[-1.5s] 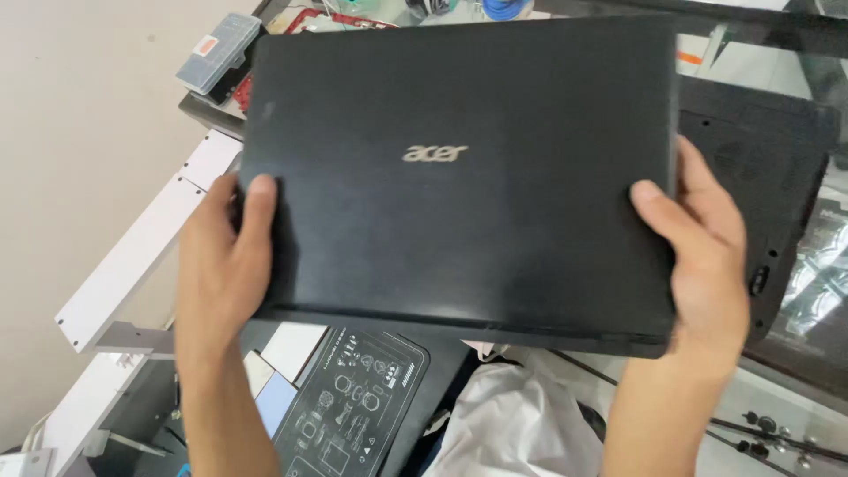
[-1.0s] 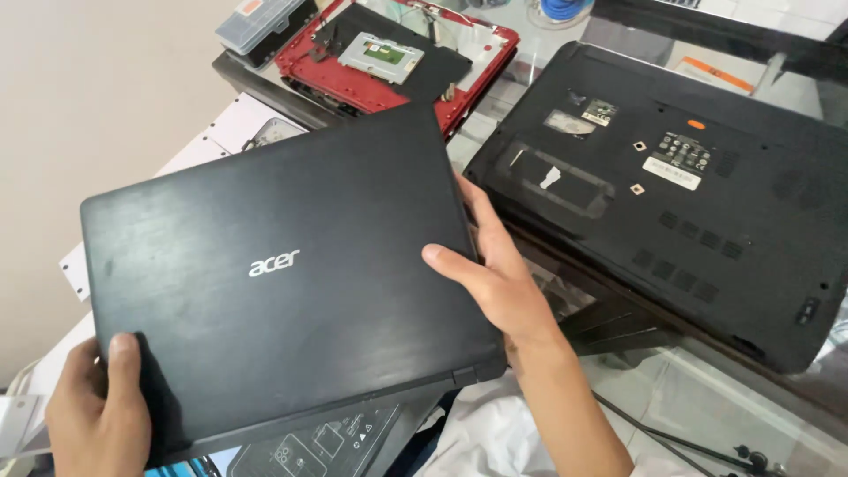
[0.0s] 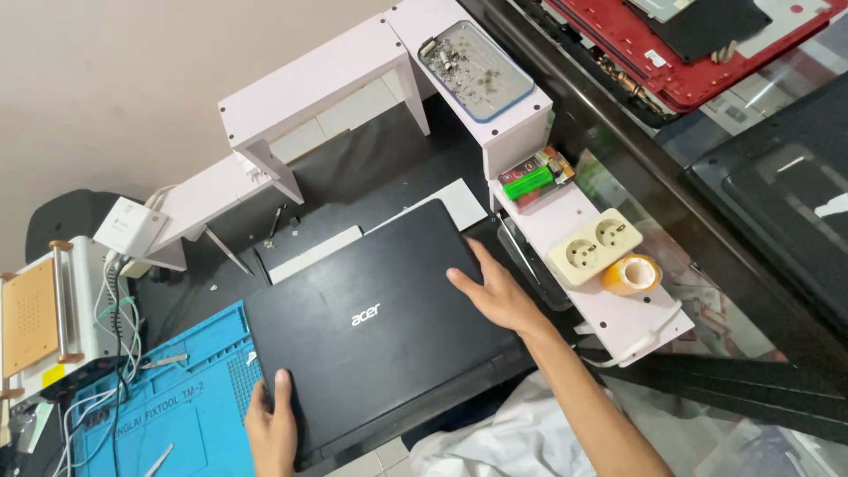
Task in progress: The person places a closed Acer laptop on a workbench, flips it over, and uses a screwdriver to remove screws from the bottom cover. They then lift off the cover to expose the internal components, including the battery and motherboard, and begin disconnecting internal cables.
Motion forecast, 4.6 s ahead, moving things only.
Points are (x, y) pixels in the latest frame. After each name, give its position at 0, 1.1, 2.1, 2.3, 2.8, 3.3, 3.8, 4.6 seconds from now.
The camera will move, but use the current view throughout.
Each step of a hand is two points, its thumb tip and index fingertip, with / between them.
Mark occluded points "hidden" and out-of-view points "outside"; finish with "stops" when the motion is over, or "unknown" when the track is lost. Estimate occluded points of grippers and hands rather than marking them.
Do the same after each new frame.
black Acer laptop with logo lid: (378, 331) (446, 308) (694, 260) stops
black laptop with stickers and orange latch: (788, 205) (788, 205) (796, 274) (791, 278) (793, 302) (774, 266) (659, 226) (364, 295)
left hand: (282, 377)/(287, 376) (316, 305)/(314, 304) outside/(843, 49) outside/(806, 65) outside/(770, 120) outside/(760, 136) (682, 107)/(628, 75) (230, 312)/(222, 309)
right hand: (450, 274)/(458, 238) (487, 282)/(504, 241) outside outside outside outside outside (424, 231)/(452, 185)

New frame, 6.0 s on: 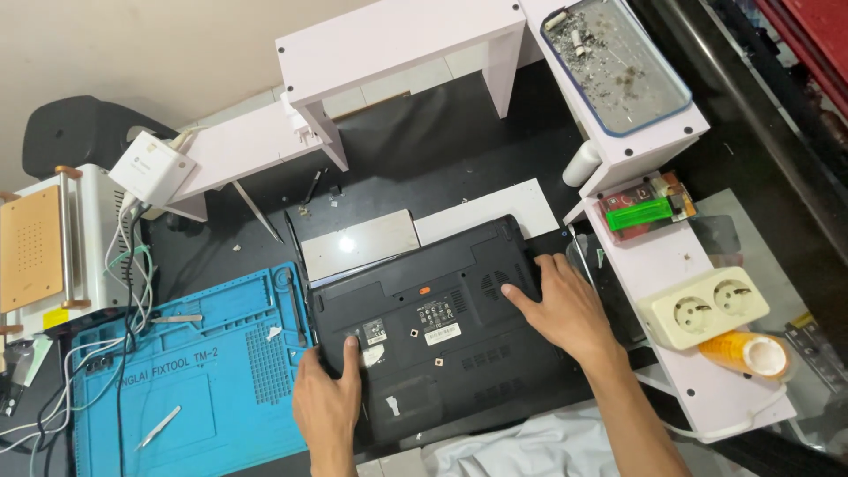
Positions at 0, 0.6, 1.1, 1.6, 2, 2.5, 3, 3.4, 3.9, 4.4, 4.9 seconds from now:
black laptop with stickers and orange latch: (431, 331) (408, 305) (393, 219) (393, 197) (388, 198) (374, 211) (368, 223) (369, 222) (373, 213) (382, 214) (387, 223)
left hand: (350, 342)/(313, 352) (338, 311)/(304, 318) (328, 239)/(296, 244) (324, 220)/(297, 228) (319, 224)/(296, 228) (322, 306)/(301, 302) (348, 341)/(315, 344) (342, 333)/(317, 338) (328, 332)/(322, 337) stops
right hand: (508, 290)/(541, 264) (496, 251)/(521, 234) (480, 184)/(504, 164) (473, 163)/(493, 138) (475, 168)/(495, 139) (494, 217)/(511, 191) (501, 228)/(520, 191) (502, 223)/(518, 188) (501, 223)/(516, 189) (508, 235)/(515, 191) (511, 254)/(518, 197)

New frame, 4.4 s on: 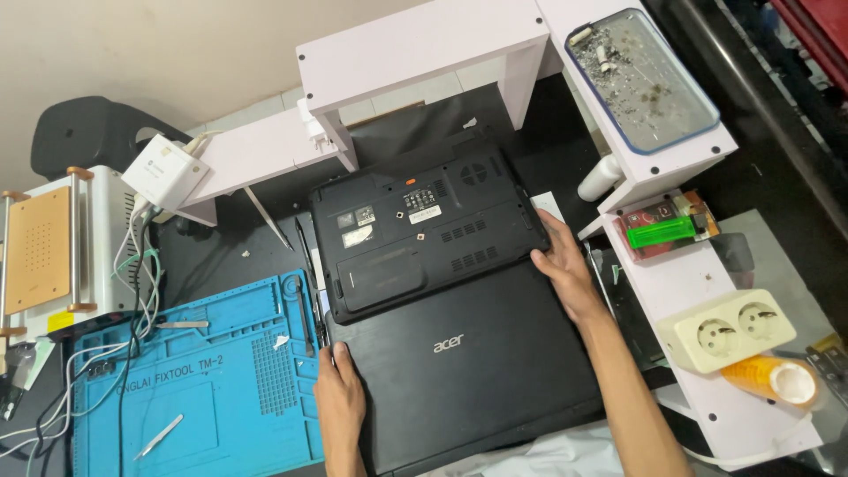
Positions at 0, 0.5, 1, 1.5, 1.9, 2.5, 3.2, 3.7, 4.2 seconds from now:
black Acer laptop with logo lid: (464, 367) (461, 373) (455, 366) (457, 376) (458, 380) (461, 381) (443, 367) (436, 346) (455, 328)
left hand: (340, 346)/(341, 357) (336, 347)/(336, 354) (331, 346)/(338, 348) (329, 354)/(326, 353) (330, 364)/(325, 363) (333, 368)/(327, 369) (310, 350)/(321, 351) (303, 363)/(286, 328) (288, 328)/(276, 282)
right hand: (529, 254)/(536, 209) (531, 274)/(539, 216) (543, 274)/(550, 224) (539, 277)/(544, 234) (542, 285)/(546, 245) (544, 285)/(543, 266) (518, 309)/(519, 265) (528, 289)/(537, 234) (597, 274)/(614, 201)

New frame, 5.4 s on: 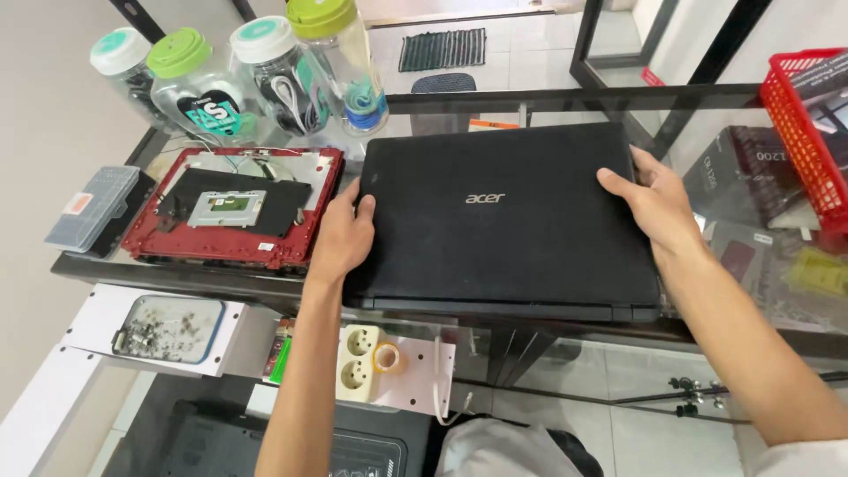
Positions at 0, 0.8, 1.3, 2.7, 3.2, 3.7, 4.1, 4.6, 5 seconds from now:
black Acer laptop with logo lid: (497, 219) (501, 196) (511, 205) (499, 228) (480, 260) (480, 260) hidden hidden hidden
left hand: (369, 195)/(370, 174) (382, 166)/(369, 162) (397, 165)/(378, 163) (413, 221)/(405, 194) (256, 369)/(251, 337) outside outside outside outside
right hand: (602, 178)/(609, 147) (600, 161)/(609, 131) (601, 176)/(652, 137) (551, 234)/(575, 173) (357, 365)/(350, 313) outside outside outside outside

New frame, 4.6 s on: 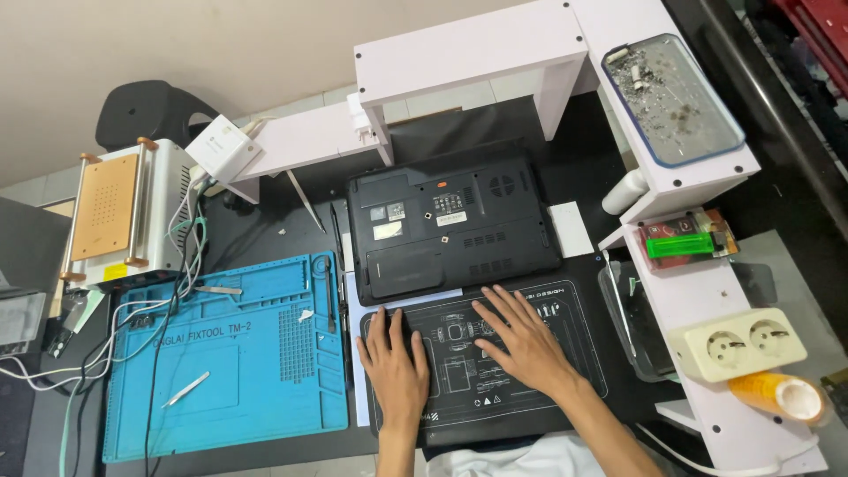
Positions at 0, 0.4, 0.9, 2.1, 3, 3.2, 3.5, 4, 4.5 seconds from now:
left hand: (416, 335)/(398, 312) (416, 332)/(399, 310) (416, 331)/(398, 309) (415, 328)/(399, 306) (393, 301)/(368, 286) (383, 279)/(357, 265) (377, 283)/(354, 269) (369, 292)/(353, 282) (364, 267)/(347, 265)
right hand: (477, 345)/(475, 301) (503, 325)/(489, 302) (518, 327)/(528, 287) (538, 312)/(562, 275) (540, 266)/(569, 232) (537, 249)/(566, 221) (542, 258)/(565, 230) (554, 262)/(576, 237) (546, 235)/(566, 219)

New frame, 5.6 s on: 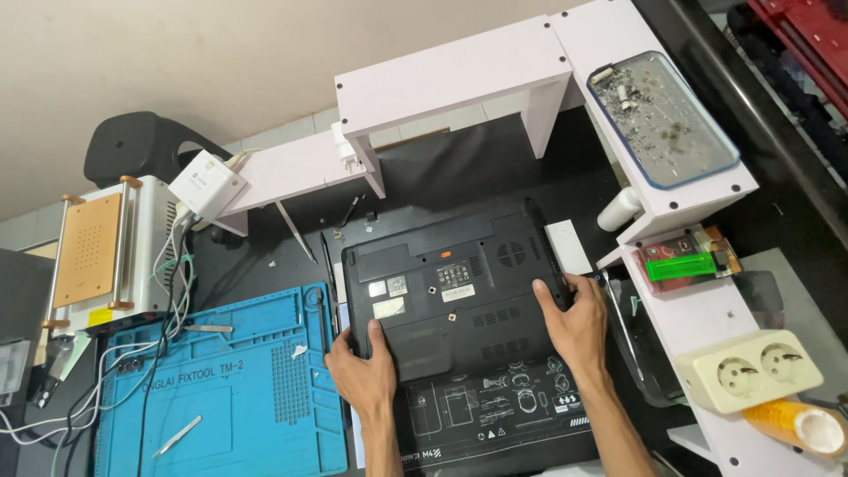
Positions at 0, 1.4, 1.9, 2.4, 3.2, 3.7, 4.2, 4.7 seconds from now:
left hand: (374, 324)/(346, 331) (378, 318)/(355, 320) (373, 320)/(353, 319) (375, 316)/(354, 315) (379, 316)/(355, 312) (376, 312)/(354, 310) (335, 352)/(318, 345) (332, 360)/(326, 360)
right hand: (538, 286)/(563, 277) (547, 282)/(566, 267) (550, 280)/(563, 262) (551, 278)/(562, 260) (554, 277)/(562, 261) (552, 279)/(561, 263) (526, 299)/(523, 289) (511, 308)/(507, 294)

